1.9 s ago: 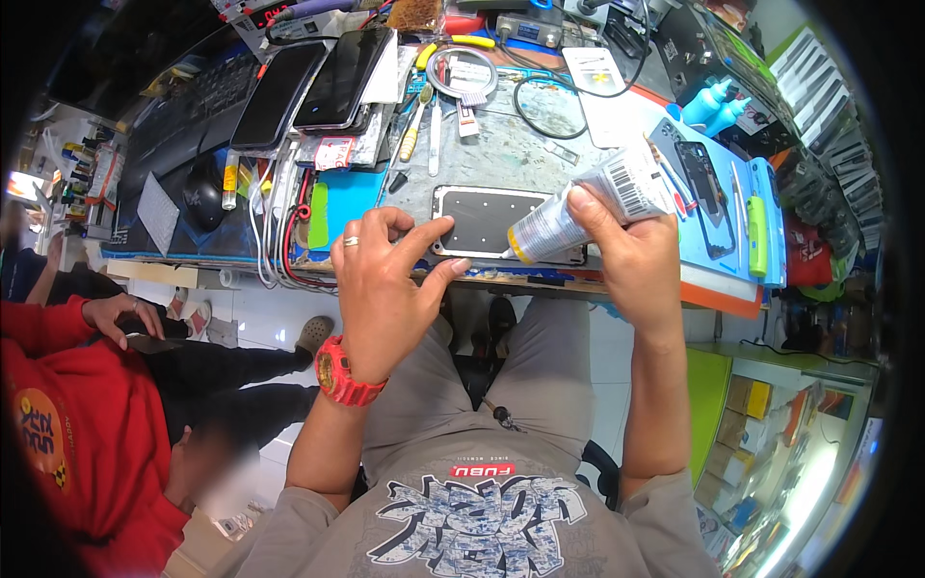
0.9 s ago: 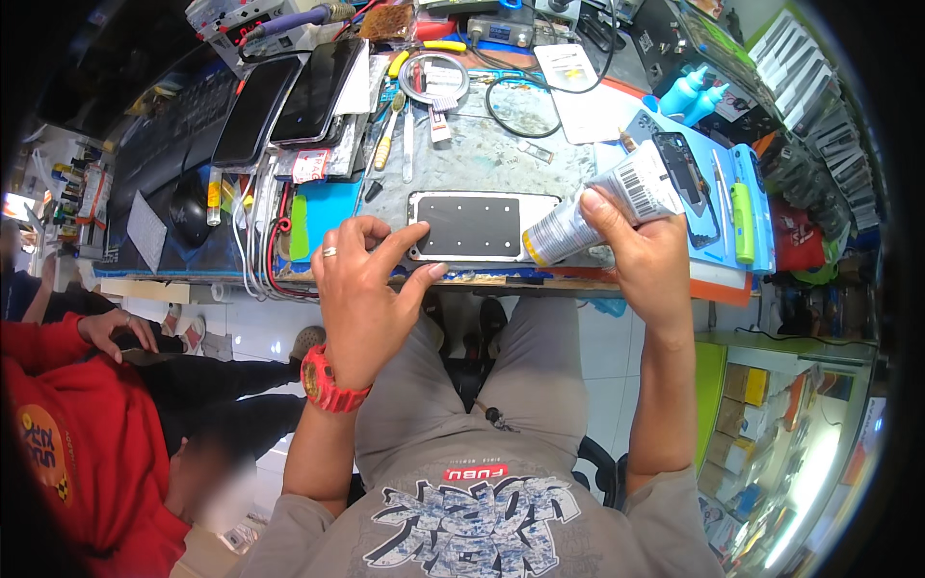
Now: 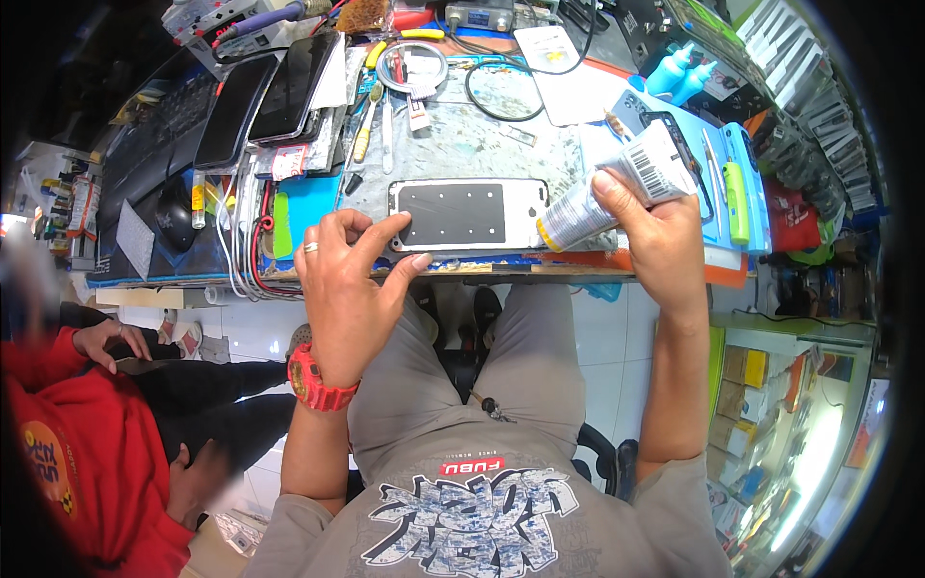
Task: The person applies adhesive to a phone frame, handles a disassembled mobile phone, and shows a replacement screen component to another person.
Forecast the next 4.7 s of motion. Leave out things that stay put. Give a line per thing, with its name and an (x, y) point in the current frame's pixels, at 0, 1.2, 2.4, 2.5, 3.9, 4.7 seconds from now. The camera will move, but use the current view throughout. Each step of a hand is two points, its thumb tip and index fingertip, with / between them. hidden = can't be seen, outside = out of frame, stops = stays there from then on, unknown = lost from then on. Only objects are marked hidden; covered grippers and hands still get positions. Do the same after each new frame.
adhesive tube: (616, 189) (630, 184) (630, 334) (628, 334) (614, 351) (343, 384)
left hand: (416, 263)/(400, 221) (417, 263)/(399, 222) (370, 263)/(359, 229) (370, 263)/(360, 230) (441, 361)/(416, 280) (334, 405)/(337, 336)
right hand: (600, 181)/(598, 171) (611, 183)/(609, 174) (659, 315)/(639, 305) (658, 315)/(639, 305) (629, 333)/(609, 329) (491, 249)/(500, 246)

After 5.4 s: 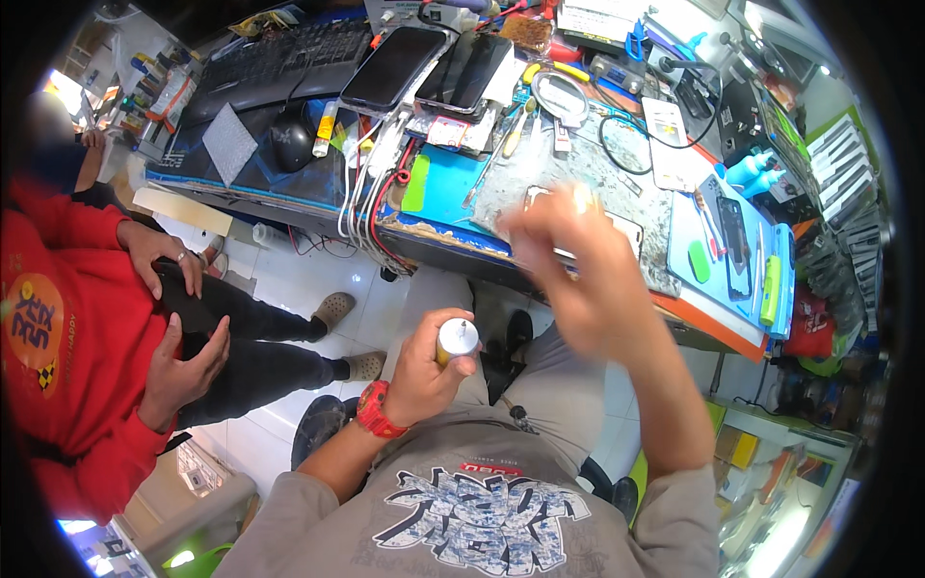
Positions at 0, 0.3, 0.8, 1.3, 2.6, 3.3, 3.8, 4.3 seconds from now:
adhesive tube: (452, 344) (477, 365) (502, 380) (506, 384) (521, 390) (544, 371) (715, 306) (727, 165)
small black tube cap: (524, 249) (534, 290) (550, 364) (542, 371) (553, 381) (526, 334) hidden hidden
left hand: (475, 366)/(466, 315) (498, 388)/(479, 336) (522, 405)/(507, 351) (524, 415)/(509, 357) (529, 412)/(520, 361) (549, 376)/(542, 339) (590, 395)/(579, 304) (488, 363)/(478, 371)
right hand: (522, 254)/(518, 232) (528, 305)/(532, 295) (556, 364)/(556, 356) (551, 369)/(549, 363) (559, 385)/(563, 375) (526, 409)/(552, 374) (677, 355)/(706, 315) (726, 189)/(738, 175)

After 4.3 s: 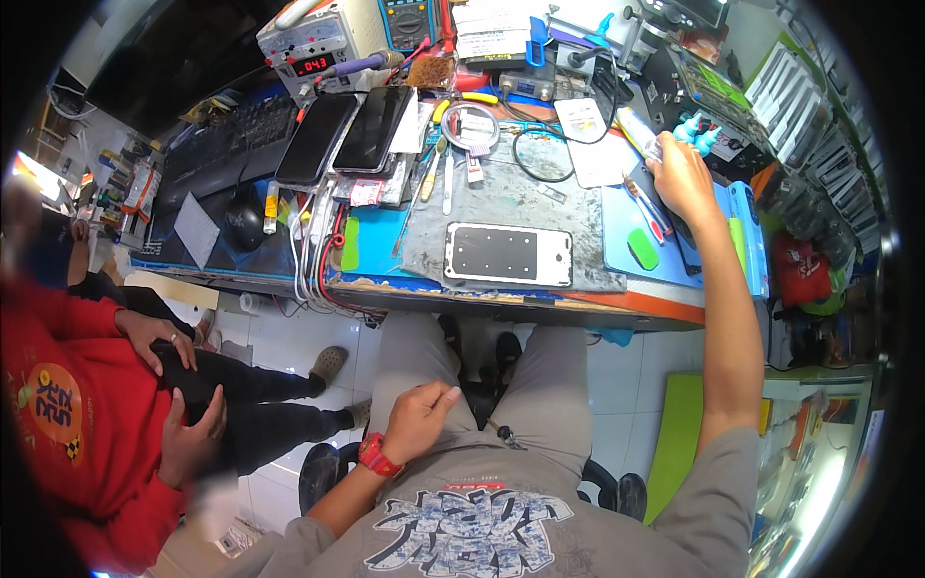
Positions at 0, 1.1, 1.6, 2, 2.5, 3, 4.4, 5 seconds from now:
phone frame with battery: (509, 254) (507, 253) (486, 333) (427, 330) (421, 349) (423, 354) (469, 396) (464, 354)
replacement phone screen: (590, 142) (590, 142) (590, 142) (590, 142) (583, 141) (635, 157) (567, 386) (546, 355)
left hand: (454, 393)/(448, 401) (491, 367)/(482, 325) (501, 378)/(485, 293) (430, 368)/(435, 288) (416, 389)/(426, 306) (408, 384)/(441, 314) (441, 398)/(506, 365) (433, 353)/(481, 326)
right hand: (653, 162)/(663, 144) (532, 287)/(548, 190) (511, 390)/(558, 275) (594, 209)/(592, 213) (598, 132)/(613, 131) (645, 156)/(637, 149) (582, 387)/(541, 374) (564, 386)/(559, 357)

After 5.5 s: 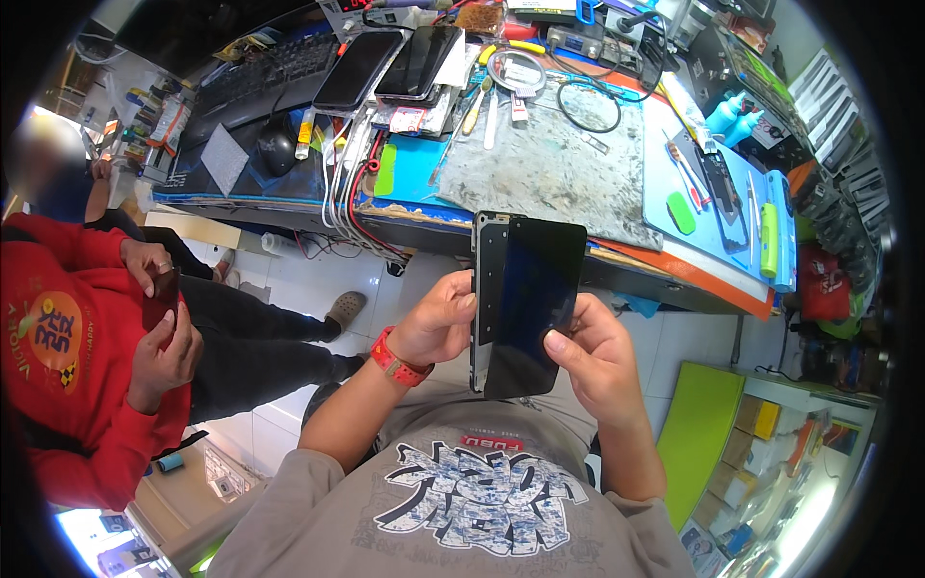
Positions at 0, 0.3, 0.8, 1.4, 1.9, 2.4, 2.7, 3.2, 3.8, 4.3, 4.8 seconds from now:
phone frame with battery: (493, 302) (491, 304) (489, 307) (485, 311) (484, 311) (484, 309) (484, 309) (485, 310) (510, 317) (497, 327) (486, 328)
replacement phone screen: (533, 308) (532, 309) (529, 311) (522, 313) (522, 313) (524, 312) (523, 312) (523, 312) (520, 316) (504, 325) (492, 327)

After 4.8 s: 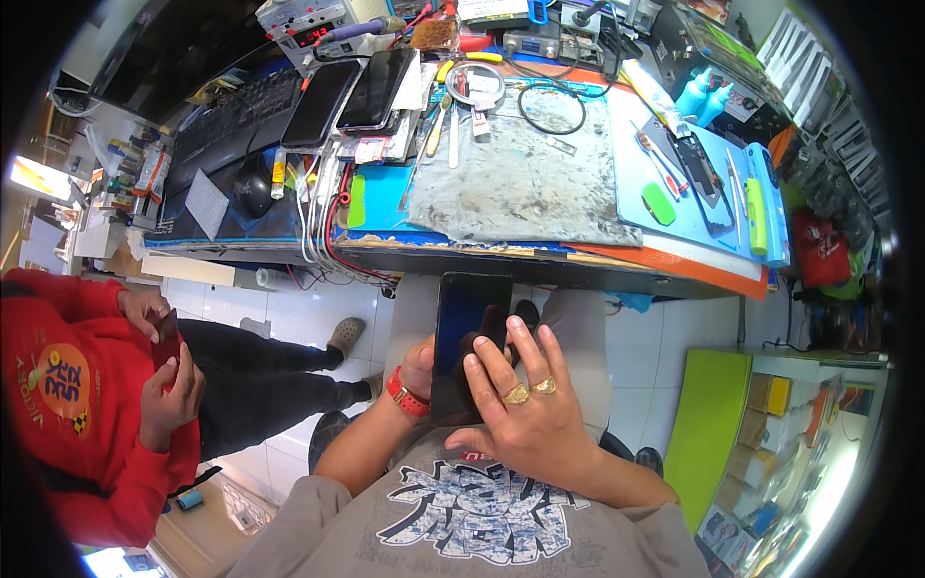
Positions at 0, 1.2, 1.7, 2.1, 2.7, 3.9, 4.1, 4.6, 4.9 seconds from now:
phone frame with battery: (470, 347) (470, 317) (513, 351) (520, 376) (515, 387) (478, 300) stops
left hand: (416, 352)/(496, 311) (473, 321)/(493, 308) (378, 357)/(467, 339) (523, 371)/(520, 361) (517, 389)/(499, 380) (496, 317)/(496, 294) (496, 320)/(495, 298) stops
right hand: (451, 444)/(480, 365) (520, 359)/(503, 337) (557, 350)/(548, 328) (534, 356)/(532, 335) (536, 392)/(537, 308) (550, 353)/(530, 344) (548, 363)/(529, 352) (542, 365)/(529, 355) (540, 364)/(531, 351)

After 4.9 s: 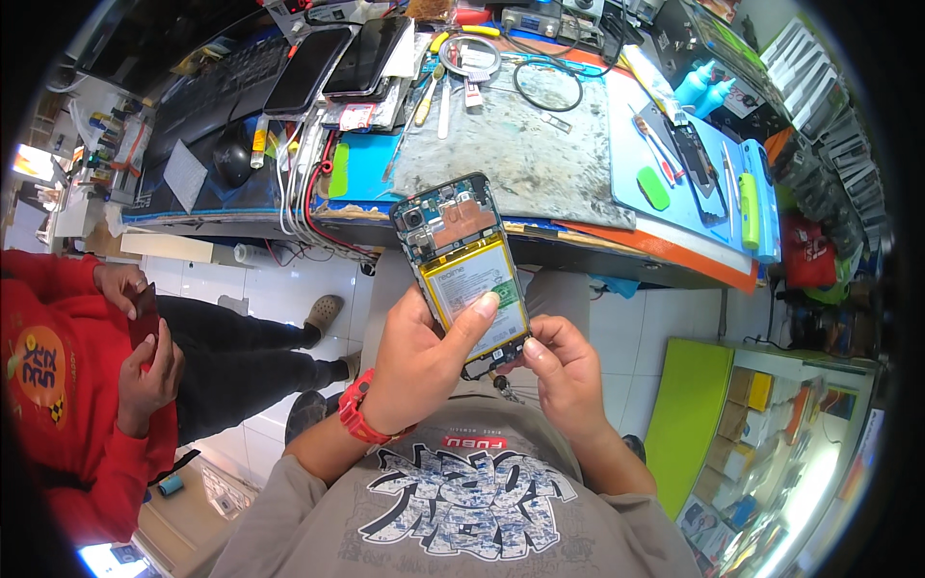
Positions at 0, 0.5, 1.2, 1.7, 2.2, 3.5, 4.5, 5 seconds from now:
phone frame with battery: (461, 276) (461, 275) (431, 268) (230, 278) (314, 250) (433, 227) (489, 175) (488, 175)
left hand: (489, 302)/(485, 279) (486, 298)/(478, 268) (433, 277)/(442, 247) (191, 288)/(218, 254) (290, 243)/(311, 219) (437, 229)/(441, 201) (499, 175)/(504, 166) (502, 180)/(505, 166)
right hand: (528, 345)/(518, 331) (521, 345)/(513, 327) (647, 267)/(592, 239) (831, 343)/(828, 308) (585, 308)/(609, 263) (666, 265)/(632, 300) (530, 248)/(541, 221) (534, 246)/(543, 228)

